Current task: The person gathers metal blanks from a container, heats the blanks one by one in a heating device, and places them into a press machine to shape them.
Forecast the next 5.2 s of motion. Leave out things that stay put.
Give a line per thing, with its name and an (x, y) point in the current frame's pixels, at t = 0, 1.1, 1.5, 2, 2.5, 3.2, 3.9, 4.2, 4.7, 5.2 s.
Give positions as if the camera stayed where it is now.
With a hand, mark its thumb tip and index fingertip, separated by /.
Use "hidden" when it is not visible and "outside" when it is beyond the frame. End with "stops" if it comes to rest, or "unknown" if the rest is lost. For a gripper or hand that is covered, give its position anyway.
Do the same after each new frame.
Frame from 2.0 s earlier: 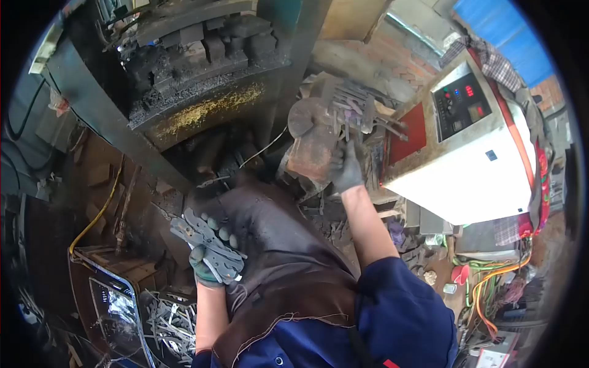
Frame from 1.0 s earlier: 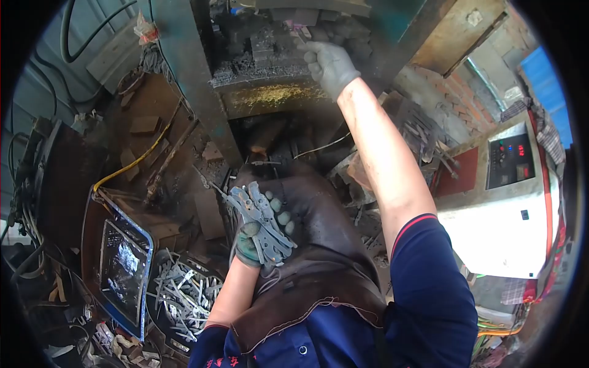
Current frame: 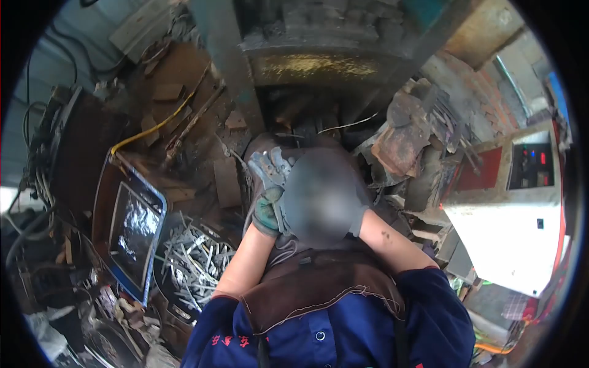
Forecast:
bunch of flat metal blanks: (273, 179) (288, 188) (274, 188) (292, 190) (292, 189) (284, 187) (283, 190) (291, 194) (298, 193) (290, 188)
flat metal blank: hidden hidden hidden hidden (434, 123) (335, 6) hidden hidden hidden hidden
flat metal blank: hidden hidden hidden hidden hidden hidden (291, 185) (334, 148) (442, 152) hidden
left hand: (278, 192)/(292, 161) (285, 188)/(299, 159) (270, 191)/(290, 156) (285, 192)/(296, 159) (287, 191)/(302, 160) (281, 189)/(295, 159) (284, 190)/(295, 159) (286, 198)/(299, 161) (294, 195)/(304, 161) (289, 192)/(298, 159)
right hand: (303, 208)/(310, 201) (387, 50)/(374, 61) (341, 78)/(333, 80) (419, 152)/(418, 152) (433, 149)/(428, 141) (339, 12)/(330, 14) (301, 197)/(312, 196) (353, 164)/(349, 172) (443, 163)/(438, 162) (412, 87)/(401, 94)

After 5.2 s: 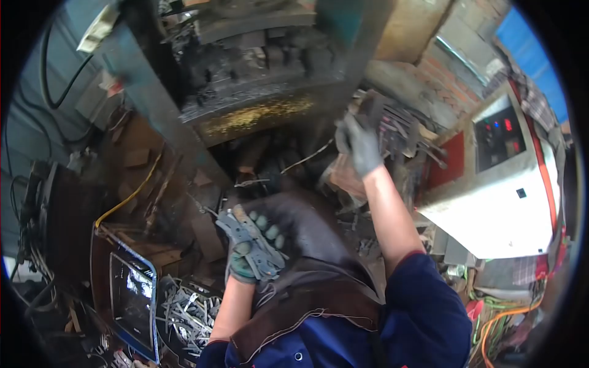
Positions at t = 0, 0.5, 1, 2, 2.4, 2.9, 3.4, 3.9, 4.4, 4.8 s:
flat metal blank: hidden hidden (381, 143) (251, 56) (250, 64) hidden hidden hidden (241, 95) (104, 301)
flat metal blank: hidden hidden hidden hidden hidden (255, 241) (380, 160) hidden hidden hidden
left hand: (249, 248)/(252, 214) (240, 245)/(247, 215) (247, 248)/(253, 214) (243, 248)/(250, 214) (239, 246)/(248, 214) (241, 248)/(249, 217) (249, 247)/(254, 216) (248, 245)/(254, 214) (238, 238)/(248, 214) (245, 244)/(254, 218)
right hand: (346, 112)/(338, 123) (220, 151)/(217, 143) (382, 145)/(378, 146) (257, 61)/(256, 66) (263, 80)/(257, 88) (272, 254)/(276, 246) (376, 168)/(374, 170) (363, 138)/(358, 140) (270, 110)/(266, 113) (284, 176)/(281, 152)

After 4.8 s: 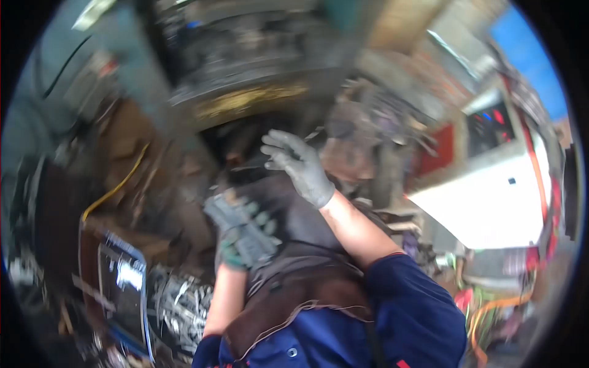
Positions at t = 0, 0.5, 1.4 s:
flat metal blank: hidden (384, 133) (249, 38)
right hand: (279, 156)/(276, 133) (386, 144)/(382, 144) (251, 45)/(251, 47)

